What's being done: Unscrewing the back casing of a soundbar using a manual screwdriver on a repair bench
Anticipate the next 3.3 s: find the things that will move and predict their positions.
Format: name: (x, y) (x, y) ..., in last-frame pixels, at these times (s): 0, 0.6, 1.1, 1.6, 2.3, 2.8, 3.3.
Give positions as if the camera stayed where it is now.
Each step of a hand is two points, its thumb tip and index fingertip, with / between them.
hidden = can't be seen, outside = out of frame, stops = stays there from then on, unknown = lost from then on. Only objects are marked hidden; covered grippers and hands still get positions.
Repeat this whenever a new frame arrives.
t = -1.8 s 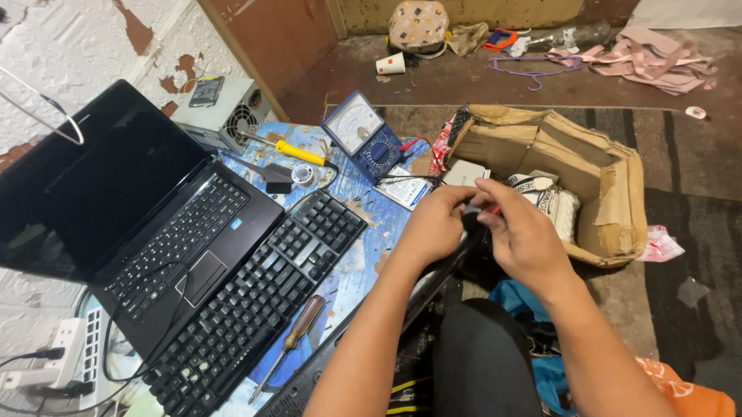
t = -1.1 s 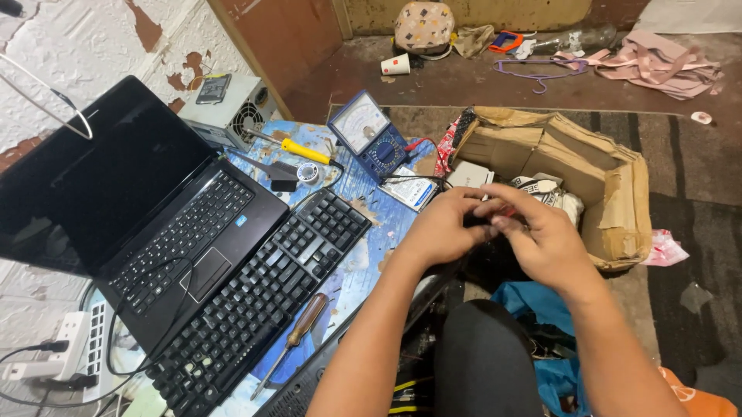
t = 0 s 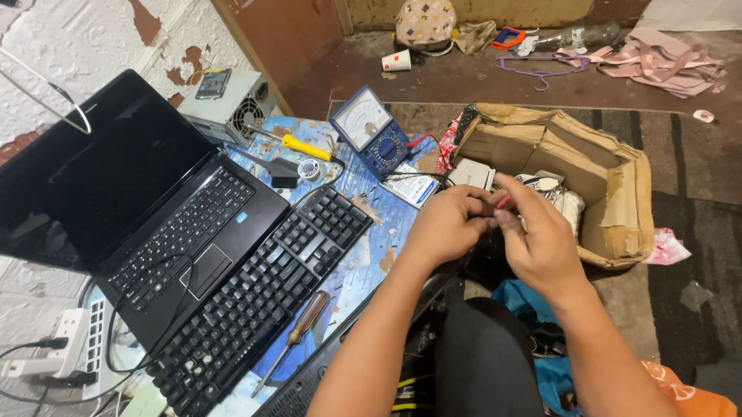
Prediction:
long black soundbar: (429, 292) (436, 288) (434, 286) (427, 289) (411, 280) (405, 312) (400, 322)
small red-handled screwdriver: (500, 204) (501, 200) (496, 208) (498, 212) (550, 210) (514, 303) (501, 295)
left hand: (491, 222)/(496, 220) (492, 222)/(497, 217) (487, 221)/(497, 218) (492, 228)/(496, 204) (436, 296)/(397, 260) (455, 320)/(419, 273) (429, 368)/(377, 300)
right hand: (499, 212)/(497, 180) (499, 203)/(497, 189) (490, 211)/(489, 184) (488, 219)/(490, 200) (563, 203)/(586, 180) (532, 230)/(521, 224) (520, 231)/(504, 251)

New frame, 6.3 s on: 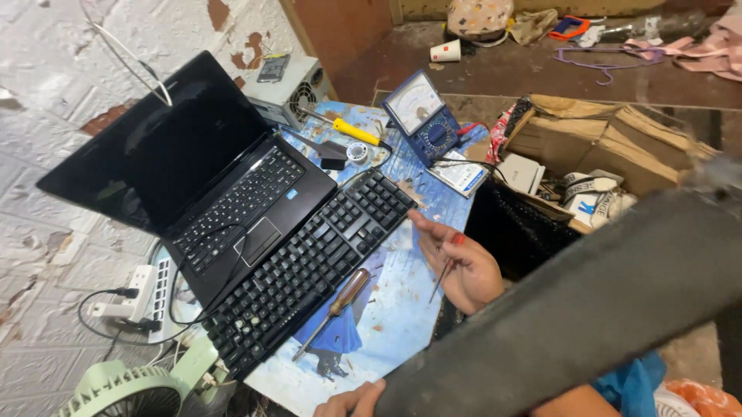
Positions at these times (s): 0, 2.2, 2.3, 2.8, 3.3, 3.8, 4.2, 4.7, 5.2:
long black soundbar: (568, 315) outside outside outside outside outside outside outside outside
small red-handled screwdriver: (448, 262) (482, 408) (480, 405) outside outside (448, 416) (411, 416) outside outside
right hand: (447, 247)/(422, 224) (434, 407)/(420, 366) (433, 406)/(422, 364) outside/(447, 381) outside/(542, 387) outside/(471, 377) outside/(432, 375) outside/(417, 399) outside

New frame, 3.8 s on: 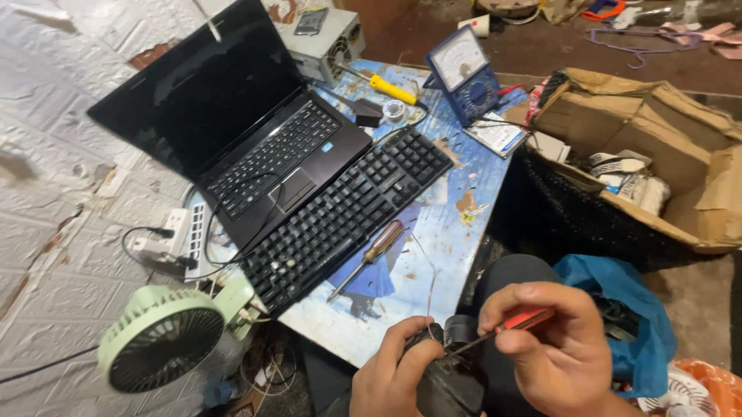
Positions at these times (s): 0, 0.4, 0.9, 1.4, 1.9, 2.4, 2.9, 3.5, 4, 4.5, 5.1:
long black soundbar: (450, 380) (429, 388) (425, 385) (425, 383) (425, 384) (423, 386) (424, 385) (412, 402) (413, 402) (413, 400) (413, 395)
small red-handled screwdriver: (501, 329) (459, 333) (452, 345) (450, 350) (445, 351) (447, 349) (444, 356) (454, 335) (455, 341) (455, 343) (447, 344)
left hand: (486, 397)/(448, 337) outside/(417, 359) outside/(412, 362) outside/(407, 352) outside/(411, 344) outside/(410, 332) outside/(413, 318) (446, 351)/(454, 356) (456, 358)/(466, 369) (456, 367)/(464, 355) (455, 363)/(460, 351)
right hand: (509, 339)/(525, 294) (471, 336)/(483, 296) (474, 352)/(470, 313) (484, 344)/(474, 335) (483, 340)/(479, 322) (489, 334)/(485, 316) (485, 346)/(481, 316) (472, 338)/(468, 311) (480, 352)/(469, 320) (488, 357)/(477, 336) (491, 339)/(478, 314)

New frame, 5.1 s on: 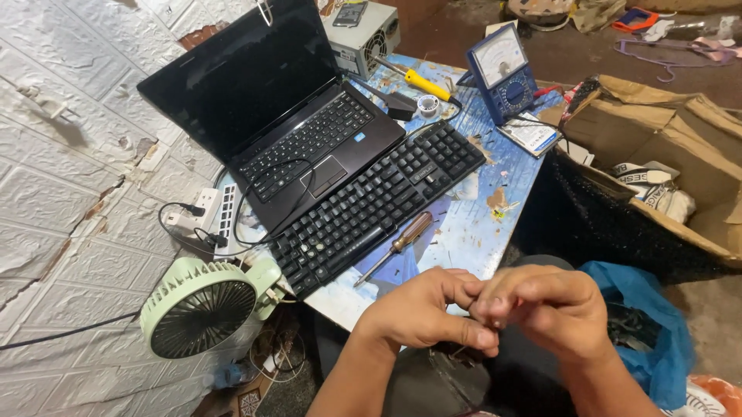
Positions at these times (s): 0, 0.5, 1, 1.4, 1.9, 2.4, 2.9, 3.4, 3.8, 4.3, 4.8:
small red-handled screwdriver: (489, 323) (489, 313) (501, 310) (500, 317) (498, 321) (519, 297) (463, 226) (458, 227) stops
large brown-handled screwdriver: (398, 246) (398, 246) (398, 246) (398, 246) (398, 246) (398, 246) (397, 247) (389, 245) (452, 258) (517, 308) (508, 314)
left hand: (493, 345)/(495, 335) (497, 338)/(495, 325) (493, 333)/(500, 334) (492, 349)/(491, 333) (493, 342)/(501, 336) (445, 291)/(460, 282) (372, 270)/(375, 262) (364, 281)/(370, 264) (423, 282)/(431, 272) (481, 340)/(490, 330) (484, 347)/(498, 340)
right hand: (536, 319)/(524, 295) (529, 323)/(523, 299) (525, 315)/(516, 290) (529, 335)/(513, 295) (527, 321)/(522, 308) (561, 282)/(549, 259) (481, 215)/(481, 217) (467, 224)/(469, 217) (472, 255)/(473, 209) (553, 296)/(588, 252) (533, 335)/(579, 274)

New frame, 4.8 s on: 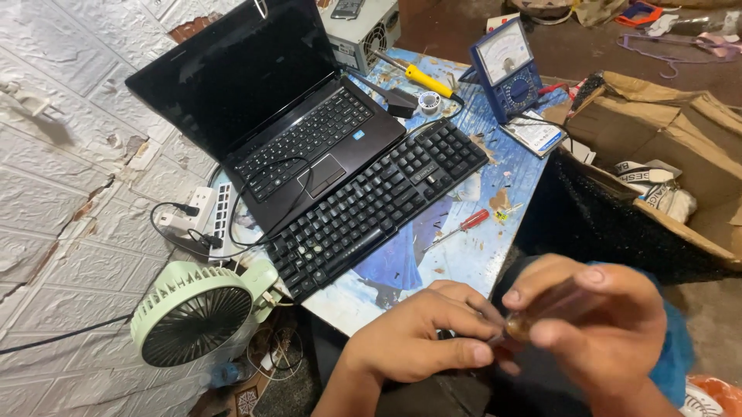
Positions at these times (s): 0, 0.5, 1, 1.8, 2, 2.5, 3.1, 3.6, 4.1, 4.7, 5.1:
long black soundbar: (438, 394) (438, 389) (437, 391) (438, 390) (441, 391) (461, 379) (433, 377) (454, 367) (422, 377) (381, 364) (369, 356)
large brown-handled screwdriver: (518, 327) (529, 323) (528, 329) (523, 321) (526, 314) (523, 314) (589, 299) (501, 336) (481, 331) (440, 330) (422, 336)
left hand: (489, 356)/(503, 348) (505, 356)/(504, 360) (498, 345)/(511, 368) (502, 358)/(501, 342) (490, 344)/(493, 320) (454, 373)/(443, 363) (397, 300)/(387, 314) (434, 358)/(433, 308) (436, 384)/(407, 315) (335, 381)/(417, 301) (323, 364)/(404, 296)
right hand: (542, 346)/(593, 285) (644, 260)/(620, 267) (631, 294)/(607, 259) (612, 334)/(578, 250) (578, 310)/(589, 225) (585, 310)/(609, 246) (598, 265)/(579, 234) (475, 363)/(456, 334) (448, 369)/(440, 330) (410, 355)/(407, 318) (395, 357)/(393, 310)

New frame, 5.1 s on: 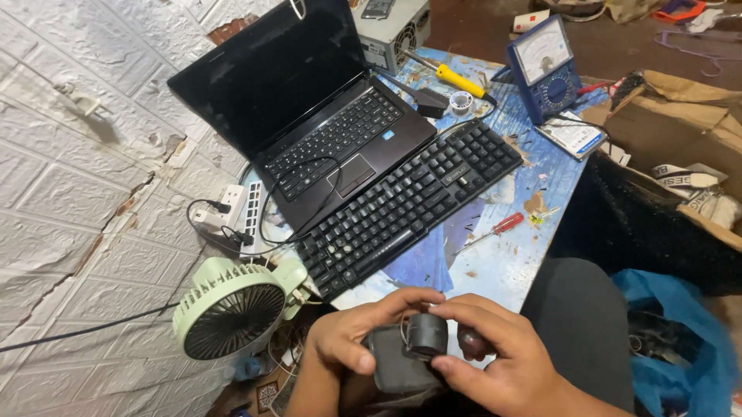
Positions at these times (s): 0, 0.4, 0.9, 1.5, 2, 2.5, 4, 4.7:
long black soundbar: (406, 359) (407, 360) (417, 361) (419, 354) (426, 345) (426, 346) (413, 365) (414, 365)
large brown-handled screwdriver: (473, 343) (519, 325) (510, 327) (503, 314) (513, 290) (507, 305) (510, 319) (508, 309)
left hand: (367, 366)/(443, 300) (377, 375)/(412, 287) (457, 394)/(434, 307) (457, 375)/(436, 294) (463, 369)/(442, 285) (462, 367)/(442, 284) (482, 336)/(490, 337) (481, 333)/(493, 331)
right hand: (437, 362)/(434, 314) (514, 338)/(495, 282) (570, 316)/(595, 269) (561, 297)/(589, 260) (551, 262)/(579, 233) (569, 298)/(583, 257) (516, 305)/(587, 270) (517, 286)/(573, 256)

